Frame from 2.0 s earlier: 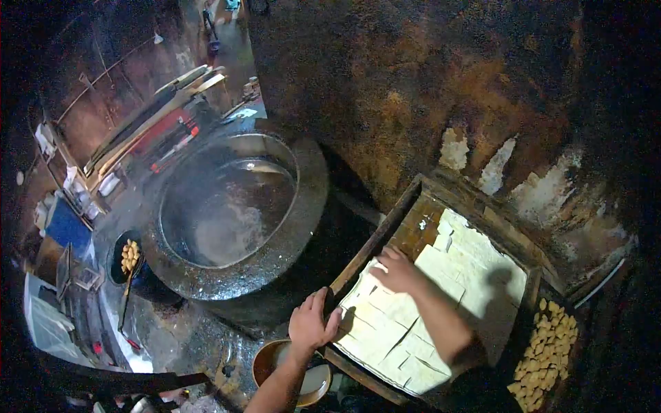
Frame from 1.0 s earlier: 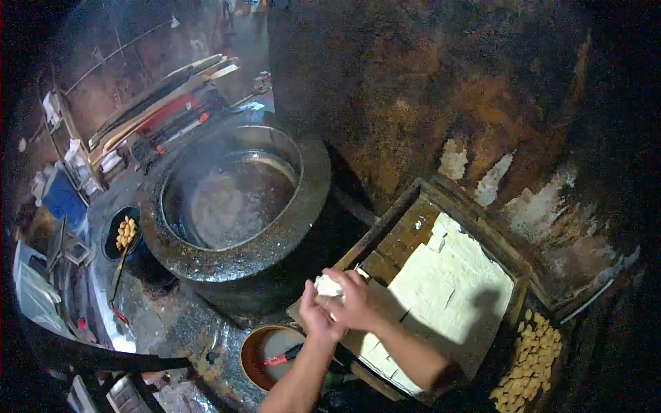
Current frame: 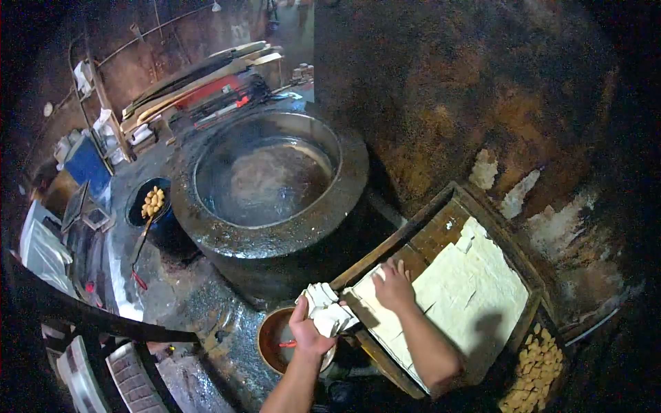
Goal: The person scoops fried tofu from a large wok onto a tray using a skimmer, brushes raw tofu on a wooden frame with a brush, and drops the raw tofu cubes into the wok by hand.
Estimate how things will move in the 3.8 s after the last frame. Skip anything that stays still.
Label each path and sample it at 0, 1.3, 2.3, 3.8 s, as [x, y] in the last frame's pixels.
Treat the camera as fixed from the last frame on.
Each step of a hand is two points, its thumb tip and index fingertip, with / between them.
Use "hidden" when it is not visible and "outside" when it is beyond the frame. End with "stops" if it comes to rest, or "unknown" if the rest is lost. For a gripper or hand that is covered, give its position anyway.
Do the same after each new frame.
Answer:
handful of raw white tofu cubes: [327, 310] [326, 302] [233, 198] hidden
left hand: [299, 297]/[321, 287] [291, 290]/[314, 282] [226, 184]/[236, 186] [230, 370]/[224, 363]
right hand: [377, 274]/[386, 262] [329, 300]/[331, 272] [335, 276]/[351, 271] [342, 303]/[349, 298]

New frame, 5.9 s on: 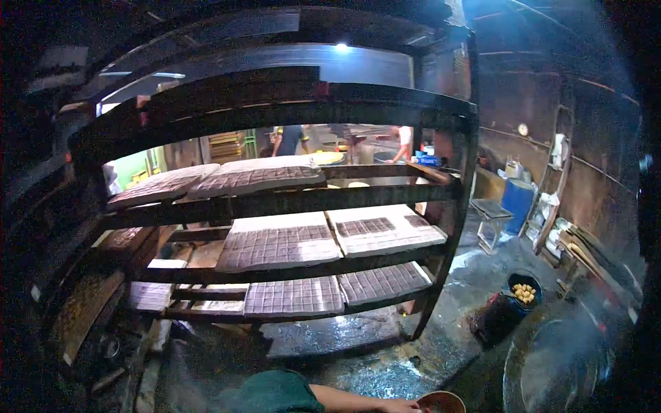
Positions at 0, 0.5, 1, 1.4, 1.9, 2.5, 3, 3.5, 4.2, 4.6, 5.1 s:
handful of raw white tofu cubes: hidden hidden hidden outside outside outside outside outside outside [554, 355] [559, 346]

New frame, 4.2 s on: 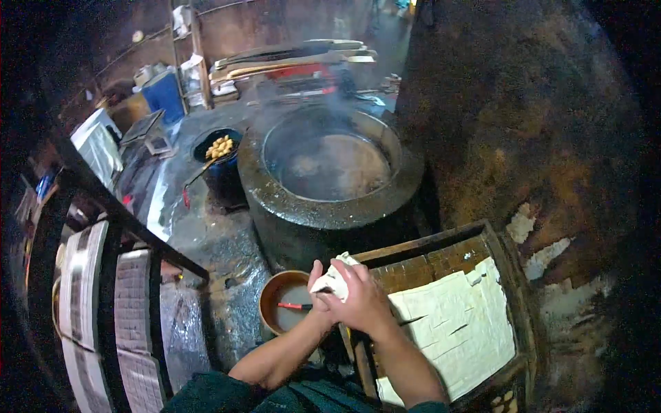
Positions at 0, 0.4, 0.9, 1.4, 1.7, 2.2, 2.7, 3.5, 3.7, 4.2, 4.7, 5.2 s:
handful of raw white tofu cubes: [335, 279] [275, 185] [290, 150] [302, 151] hidden hidden hidden hidden hidden hidden hidden hidden
handful of raw white tofu cubes: hidden hidden hidden hidden hidden hidden hidden outside outside outside [409, 400] [415, 382]
left hand: [313, 264]/[344, 263] [286, 215]/[301, 208] [303, 154]/[307, 161] [342, 180]/[356, 182] [361, 247]/[371, 246] [376, 308]/[377, 283] [361, 310]/[363, 287] [249, 392]/[237, 383] [269, 387]/[258, 376] [325, 392]/[319, 377] [368, 390]/[370, 374] [400, 362]/[426, 365]
right hand: [328, 297]/[340, 260] [281, 208]/[297, 192] [331, 242]/[350, 231] [330, 246]/[352, 237] [333, 262]/[350, 255] [378, 372]/[388, 361] [379, 390]/[379, 377] [388, 403]/[384, 391] outside/[386, 400] outside/[386, 407] [407, 398]/[402, 385] [452, 394]/[459, 383]

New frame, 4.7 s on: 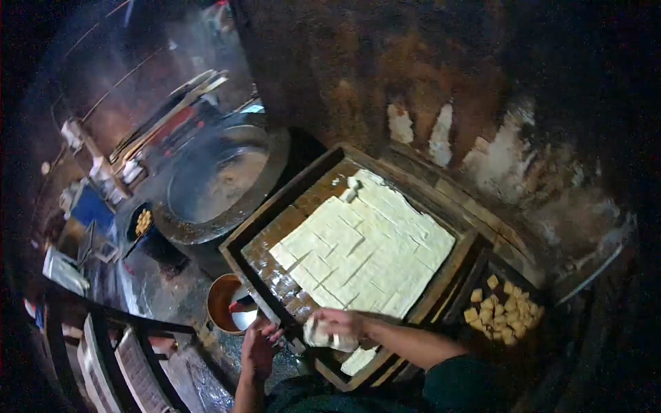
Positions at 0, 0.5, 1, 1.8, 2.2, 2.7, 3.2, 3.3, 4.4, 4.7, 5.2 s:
handful of raw white tofu cubes: [328, 335] [301, 310] [281, 297] [273, 300] [278, 299] [276, 265] [279, 261] [282, 259] [277, 254] [246, 244] [166, 249]
left hand: [253, 330]/[263, 319] [272, 295]/[303, 290] [266, 274]/[292, 281] [262, 276]/[280, 284] [269, 277]/[284, 284] [262, 253]/[287, 253] [249, 239]/[279, 241] [255, 239]/[285, 239] [253, 237]/[282, 235] [228, 227]/[249, 224] [161, 232]/[162, 233]
right hand: [321, 333]/[311, 321] [346, 310]/[358, 296] [338, 347]/[373, 346] [339, 350]/[365, 346] [298, 318]/[308, 313] [271, 261]/[285, 241] [441, 226]/[457, 230] [444, 230]/[458, 232] [412, 209]/[426, 209] [371, 186]/[392, 176] [141, 235]/[155, 228]

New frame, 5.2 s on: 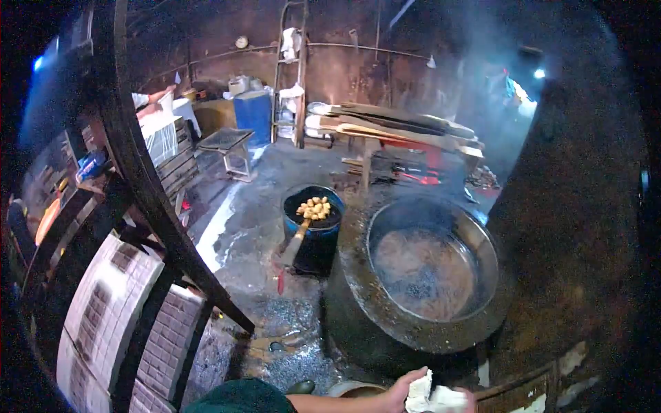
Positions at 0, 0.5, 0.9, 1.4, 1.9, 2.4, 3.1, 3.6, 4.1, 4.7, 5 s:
handful of raw white tofu cubes: [419, 393] [366, 323] [390, 305] [428, 306] hidden hidden hidden hidden hidden hidden hidden
left hand: [426, 364]/[435, 376] [365, 317]/[382, 322] [388, 288]/[400, 293] [443, 308]/[428, 302] outside/[511, 400] [480, 406]/[480, 389] [482, 403]/[478, 395] stops
right hand: [447, 399]/[449, 383] [351, 322]/[372, 309] [460, 383]/[483, 382] [456, 407]/[469, 407] [451, 412]/[460, 407] unknown

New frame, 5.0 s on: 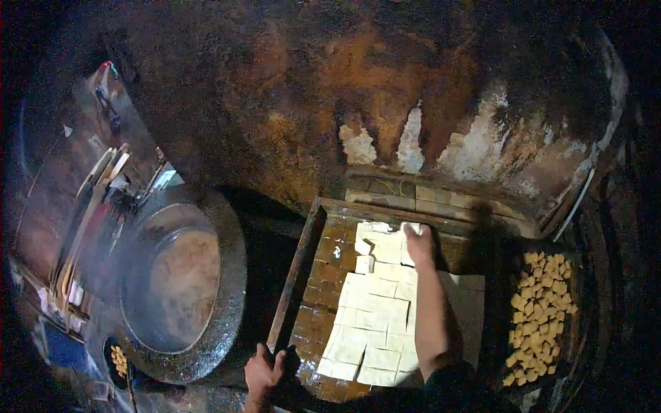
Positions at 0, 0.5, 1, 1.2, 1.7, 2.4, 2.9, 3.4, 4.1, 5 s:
handful of raw white tofu cubes: [411, 231] [379, 237] [390, 267] [326, 322] [338, 354] [355, 346] [360, 334] [353, 336] [340, 338] [340, 364]
left hand: [284, 353]/[264, 355] [284, 353]/[266, 355] [304, 339]/[285, 324] [298, 320]/[327, 304] [301, 352]/[324, 335] [322, 342]/[340, 326] [324, 331]/[353, 311] [321, 333]/[350, 313] [313, 340]/[328, 321] [304, 366]/[325, 348]
right hand: [404, 225]/[416, 225] [371, 235]/[396, 224] [396, 254]/[381, 253] [325, 329]/[321, 303] [357, 240]/[359, 232] [375, 233]/[369, 224] [386, 246]/[367, 238] [402, 255]/[397, 241] [351, 350]/[340, 328] [358, 250]/[365, 245]

